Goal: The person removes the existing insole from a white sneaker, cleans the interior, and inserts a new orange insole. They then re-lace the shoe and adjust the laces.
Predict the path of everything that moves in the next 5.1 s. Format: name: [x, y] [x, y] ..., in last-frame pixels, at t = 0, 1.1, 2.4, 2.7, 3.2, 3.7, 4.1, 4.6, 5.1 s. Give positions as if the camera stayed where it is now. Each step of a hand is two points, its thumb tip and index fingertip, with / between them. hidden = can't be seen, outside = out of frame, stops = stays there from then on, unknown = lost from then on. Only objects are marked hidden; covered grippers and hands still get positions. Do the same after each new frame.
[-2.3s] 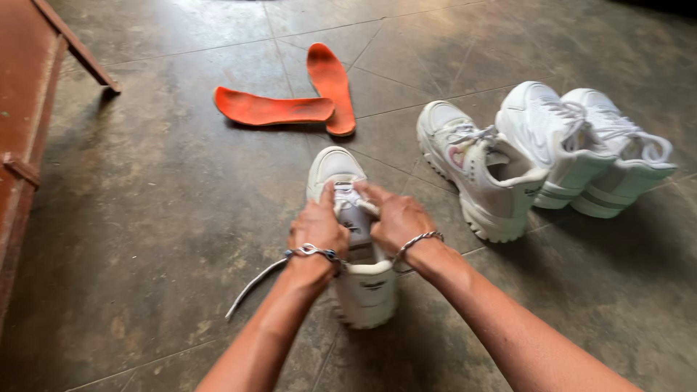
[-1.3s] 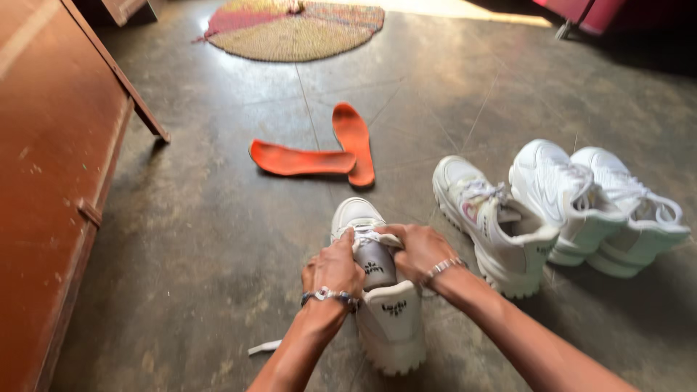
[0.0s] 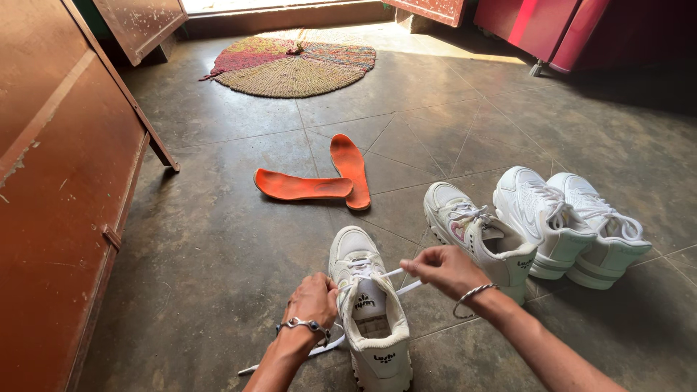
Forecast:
white chunky sneaker: [368, 307] [376, 310] [381, 317] [379, 312] [370, 306] [369, 317] [373, 321] stops
white shoelace: [370, 274] [383, 265] [391, 270] [376, 275] [362, 271] [360, 279] stops
left hand: [336, 289]/[333, 293] [370, 309]/[371, 283] [390, 269]/[388, 270] [378, 292]/[360, 283] [348, 283]/[352, 284] [352, 289]/[354, 287] [359, 293]/[355, 287] [347, 289]/[357, 288] [355, 294]/[356, 292]
right hand: [403, 267]/[412, 277] [435, 220]/[419, 229] [396, 254]/[389, 250] [397, 260]/[389, 249] [373, 293]/[372, 291] [371, 302]/[369, 293] [372, 309]/[372, 299] [372, 305]/[372, 298] [376, 304]/[373, 298]

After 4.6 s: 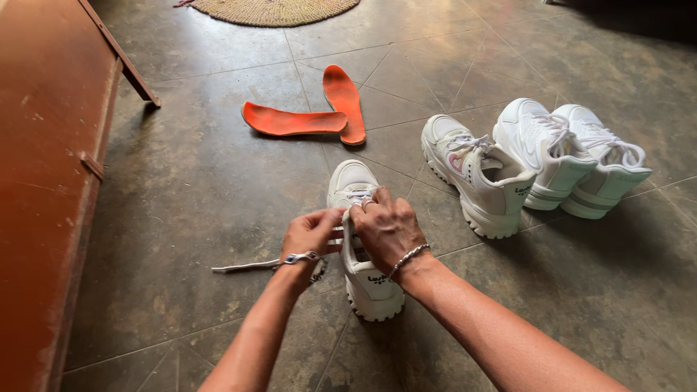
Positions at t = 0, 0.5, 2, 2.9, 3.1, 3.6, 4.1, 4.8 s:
white shoelace: [352, 205] [355, 203] [361, 204] [354, 201] [356, 200] [357, 198] [356, 201] [326, 203]
left hand: [339, 211]/[349, 211] [347, 217]/[348, 216] [352, 222]/[351, 211] [350, 224]/[348, 214] [356, 226]/[350, 219] [343, 227]/[338, 228] [341, 223]/[339, 220] [264, 188]/[276, 198]
right hand: [364, 225]/[364, 219] [368, 223]/[365, 218] [373, 231]/[365, 208] [387, 222]/[383, 206] [390, 227]/[386, 209] [393, 220]/[384, 203] [391, 219]/[384, 195] [376, 216]/[378, 200]

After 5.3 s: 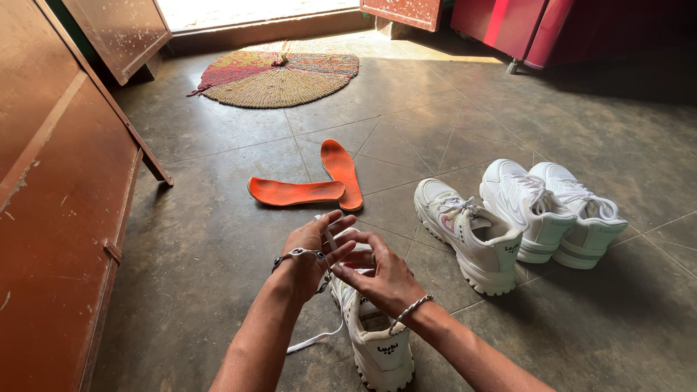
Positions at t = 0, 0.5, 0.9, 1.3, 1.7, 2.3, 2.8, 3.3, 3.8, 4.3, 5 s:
white shoelace: [332, 253] [342, 262] [351, 259] [355, 252] [365, 269] [366, 270] [364, 269] [367, 272] [365, 278] [368, 278] [373, 286]
left hand: [326, 214]/[339, 211] [317, 223]/[326, 226] [357, 260]/[357, 262] [362, 264]/[360, 267] [369, 268]/[366, 265] [371, 279]/[365, 278] [370, 281]/[362, 285] [373, 300]/[363, 294] [370, 294]/[361, 293] [372, 284]/[367, 289] [377, 296]/[352, 289]
right hand: [337, 271]/[349, 247] [344, 271]/[342, 273] [355, 254]/[355, 255] [360, 251]/[359, 248] [376, 292]/[376, 271] [382, 281]/[382, 276] [381, 288]/[385, 278] [386, 291]/[376, 282] [386, 295]/[382, 287] [386, 296]/[381, 288] [392, 302]/[398, 304]

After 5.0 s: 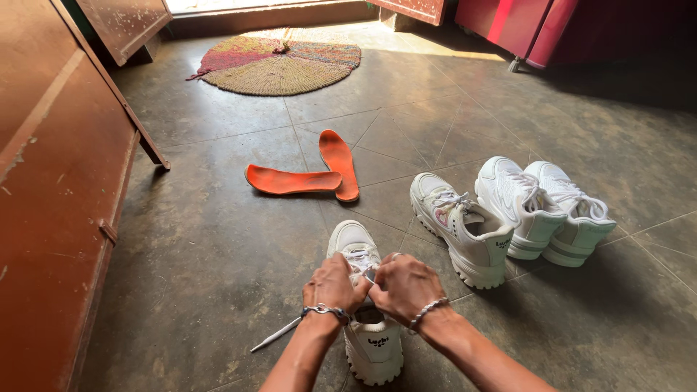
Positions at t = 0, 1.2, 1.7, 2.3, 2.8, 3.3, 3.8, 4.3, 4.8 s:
white chunky sneaker: [364, 301] [355, 291] [357, 283] stops
white shoelace: [363, 269] [357, 258] [356, 248] [348, 253] [347, 254] [356, 241] [352, 250] [340, 258] [360, 252]
left hand: [366, 279]/[343, 272] [321, 268]/[320, 275] [354, 270]/[332, 252] [353, 280]/[336, 241] [345, 273]/[337, 246] [362, 226]/[353, 211] [364, 233]/[361, 231] [322, 191]/[323, 190] [362, 256]/[356, 253]
right hand: [380, 284]/[385, 287] [416, 230]/[416, 236] [363, 274]/[372, 256] [368, 269]/[376, 263] [360, 277]/[383, 297] [396, 182]/[345, 224] [395, 190]/[352, 216] [377, 257]/[378, 254] [373, 257]/[369, 257]

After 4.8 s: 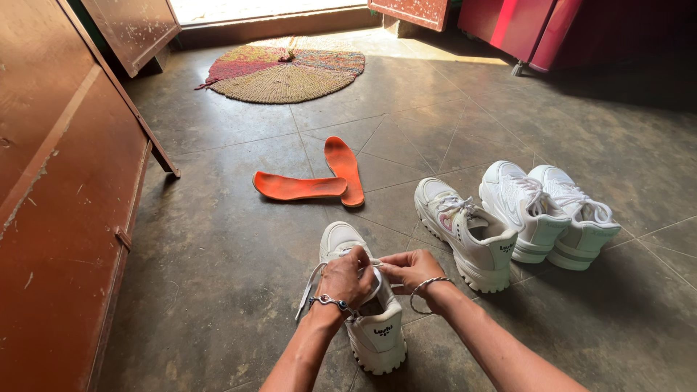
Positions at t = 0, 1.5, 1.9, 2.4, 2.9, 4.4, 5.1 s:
white chunky sneaker: [362, 296] [363, 293] [363, 293] [367, 297] [348, 301] [368, 293] [372, 288]
white shoelace: [368, 261] [360, 263] [360, 267] [361, 261] [342, 270] [362, 260] [365, 265]
left hand: [371, 266]/[364, 263] [337, 273]/[333, 260] [321, 287]/[317, 283] [373, 277]/[347, 252] [334, 305]/[318, 261] [352, 283]/[336, 259] [362, 297]/[332, 256]
right hand: [381, 267]/[377, 266] [412, 248]/[407, 239] [426, 245]/[419, 250] [377, 267]/[376, 254] [364, 279]/[364, 277] [386, 274]/[368, 236] [400, 279]/[370, 250]

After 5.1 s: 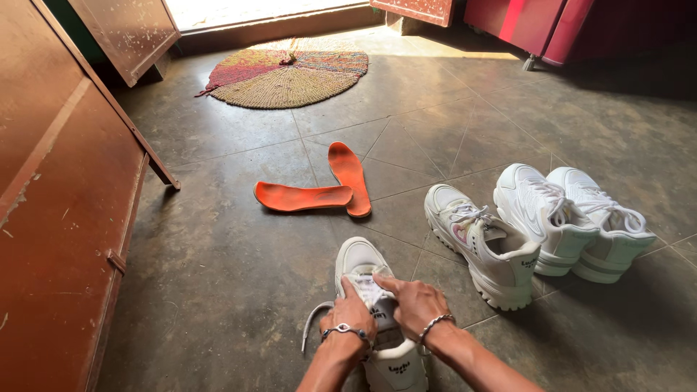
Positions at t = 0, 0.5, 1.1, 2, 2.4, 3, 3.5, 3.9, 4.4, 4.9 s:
white chunky sneaker: [377, 313] [377, 317] [379, 321] [377, 319] [368, 300] [381, 309] [379, 308] [371, 312] stops
white shoelace: [368, 286] [372, 284] [370, 282] [368, 285] [363, 268] [376, 282] [374, 281] [363, 276] stops
left hand: [366, 321]/[333, 276] [348, 311]/[354, 261] [374, 313]/[370, 276] [360, 328]/[338, 263] [358, 299]/[343, 248] [375, 311]/[364, 278] [333, 288]/[329, 291] [367, 295]/[337, 273] [349, 289]/[350, 277] [359, 296]/[349, 286]
right hand: [406, 301]/[373, 270] [399, 310]/[381, 279] [406, 300]/[388, 276] [396, 306]/[374, 270] [397, 293]/[372, 255] [389, 306]/[384, 273] [414, 244]/[435, 251] [378, 287]/[390, 274] [381, 279]/[377, 273] [378, 301]/[363, 279]

